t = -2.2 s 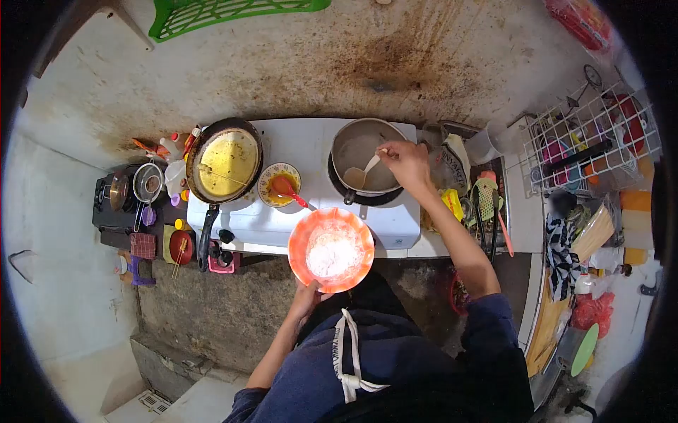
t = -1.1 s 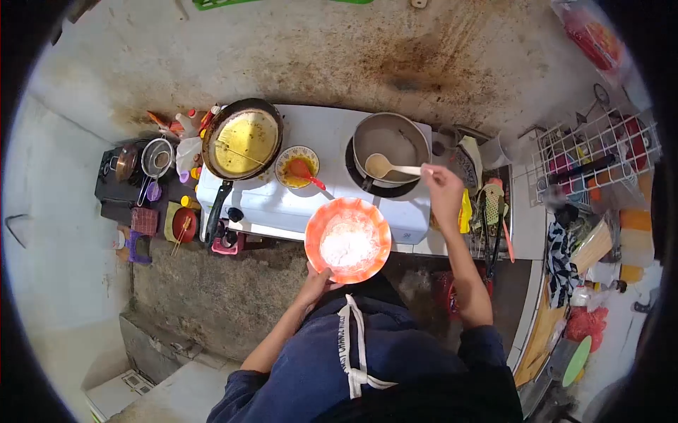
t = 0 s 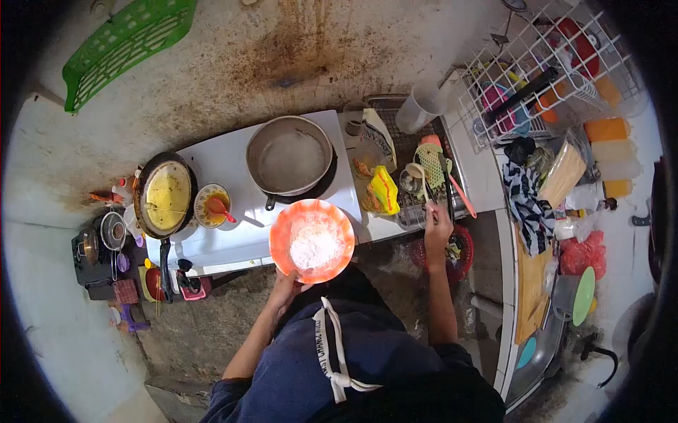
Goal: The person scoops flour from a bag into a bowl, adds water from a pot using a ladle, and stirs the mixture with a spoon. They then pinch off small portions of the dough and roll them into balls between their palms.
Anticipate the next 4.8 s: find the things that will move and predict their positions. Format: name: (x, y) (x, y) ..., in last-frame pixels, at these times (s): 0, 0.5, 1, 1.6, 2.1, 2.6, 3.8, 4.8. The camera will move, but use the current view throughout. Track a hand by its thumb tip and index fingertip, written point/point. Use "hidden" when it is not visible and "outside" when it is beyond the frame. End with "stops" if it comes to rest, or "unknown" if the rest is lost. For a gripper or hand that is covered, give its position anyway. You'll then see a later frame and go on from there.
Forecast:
orange and white plastic bowl: (311, 241) (292, 240) (276, 248) (286, 240) (287, 237) (283, 241) (283, 240) (289, 236)
cream plastic ladle: (424, 186) (351, 116) (305, 156) (306, 162) (301, 232) (323, 164) (295, 169) (304, 177)
left hand: (300, 274)/(291, 258) (287, 274)/(276, 258) (275, 280)/(264, 268) (284, 273)/(274, 260) (284, 270)/(276, 260) (280, 275)/(271, 261) (276, 273)/(270, 263) (282, 269)/(274, 259)
right hand: (430, 209)/(431, 206) (389, 130)/(388, 123) (322, 148)/(321, 145) (336, 135)/(334, 132) (325, 242)/(321, 231) (361, 182)/(358, 177) (327, 138)/(325, 137) (349, 189)/(348, 185)

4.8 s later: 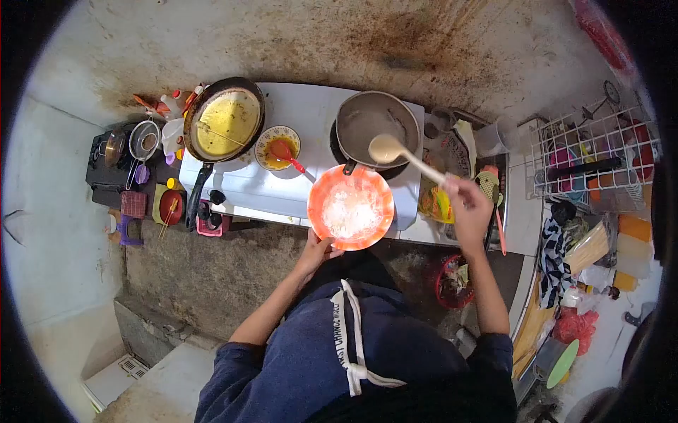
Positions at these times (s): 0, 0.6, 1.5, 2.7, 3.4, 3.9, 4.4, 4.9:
orange and white plastic bowl: (351, 207) (342, 208) (352, 212) (339, 211) (344, 211) (340, 218) (321, 227) (311, 231)
cream plastic ladle: (411, 159) (389, 144) (376, 221) (380, 150) (383, 203) (417, 186) (422, 190) (412, 192)
left hand: (333, 236)/(325, 224) (324, 240)/(313, 220) (332, 241)/(321, 220) (320, 241)/(309, 220) (323, 240)/(313, 220) (318, 246)/(310, 225) (298, 257)/(293, 237) (288, 259)/(285, 239)
right hand: (449, 187)/(448, 182) (409, 144)/(416, 139) (400, 233)/(407, 233) (407, 142)/(414, 143) (416, 221)/(422, 218) (446, 227)/(452, 229) (419, 229)/(423, 230) (402, 230)/(405, 221)

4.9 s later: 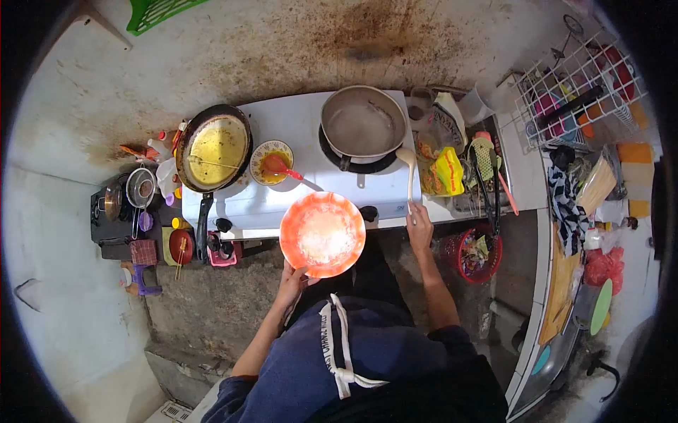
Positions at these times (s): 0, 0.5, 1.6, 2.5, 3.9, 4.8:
orange and white plastic bowl: (322, 235) (318, 233) (370, 240) (576, 288) (578, 276) (580, 277)
left hand: (306, 268)/(298, 249) (303, 265)/(295, 247) (341, 266)/(339, 243) (568, 285)/(572, 269) (574, 259)/(579, 250) (576, 261)/(581, 252)
right hand: (410, 213)/(411, 204) (404, 212)/(412, 203) (425, 248)/(416, 245) (572, 310)/(572, 310) (585, 288)/(585, 281) (587, 287)/(586, 283)

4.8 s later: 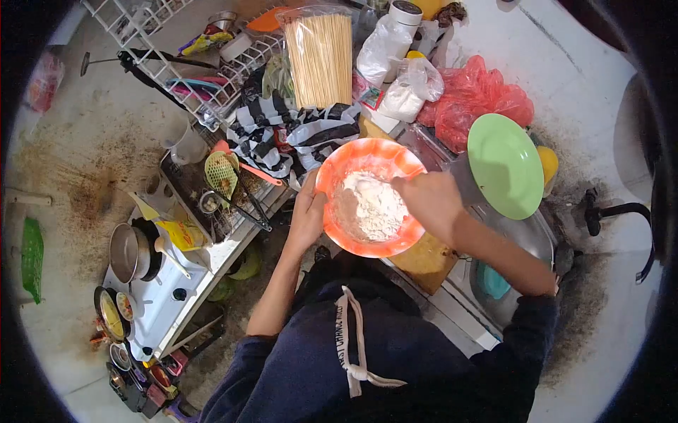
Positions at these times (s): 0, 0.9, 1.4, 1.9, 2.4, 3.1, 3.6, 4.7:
metal spoon: (386, 181) (379, 172) (383, 171) (399, 193) (382, 208) (381, 181) (396, 174) (401, 201)
right hand: (411, 195)/(403, 190) (412, 183)/(399, 173) (412, 177)/(398, 168) (436, 203)/(432, 198) (412, 219)/(403, 213) (407, 191)/(401, 187) (417, 184)/(414, 180) (424, 205)/(415, 198)

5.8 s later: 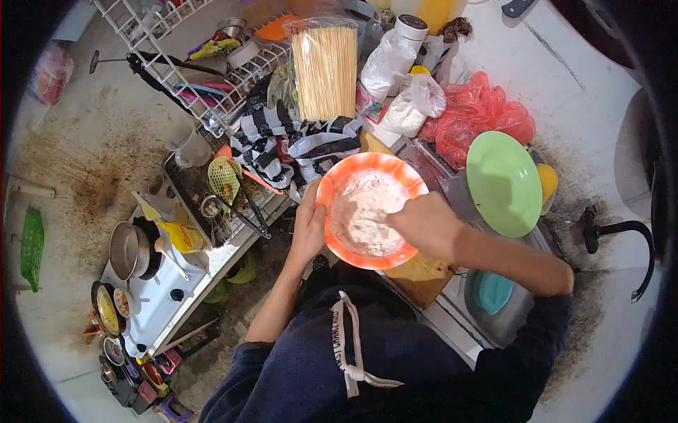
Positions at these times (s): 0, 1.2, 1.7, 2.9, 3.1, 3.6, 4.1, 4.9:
metal spoon: (379, 219) (372, 190) (379, 201) (419, 192) (382, 229) (381, 223) (408, 219) (387, 227)
right hand: (405, 224)/(404, 224) (398, 197)/(390, 187) (398, 215)/(391, 208) (442, 207)/(435, 197) (404, 238)/(398, 231) (412, 231)/(398, 221) (430, 230)/(426, 220) (415, 247)/(417, 237)

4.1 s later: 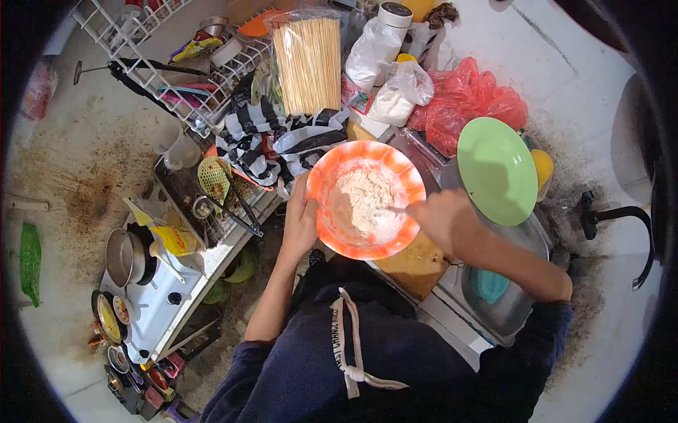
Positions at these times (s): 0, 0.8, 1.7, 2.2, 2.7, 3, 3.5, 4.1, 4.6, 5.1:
metal spoon: (398, 210) (376, 220) (387, 215) (394, 214) (373, 217) (372, 177) (369, 179) (359, 216) (389, 160) (420, 205)
right hand: (422, 221)/(417, 211) (406, 239)/(408, 229) (411, 224)/(398, 214) (418, 222)/(410, 211) (408, 230)/(400, 212) (396, 195)/(386, 182) (389, 195)/(380, 181) (388, 231)/(369, 208) (403, 155)/(407, 156) (438, 221)/(434, 213)

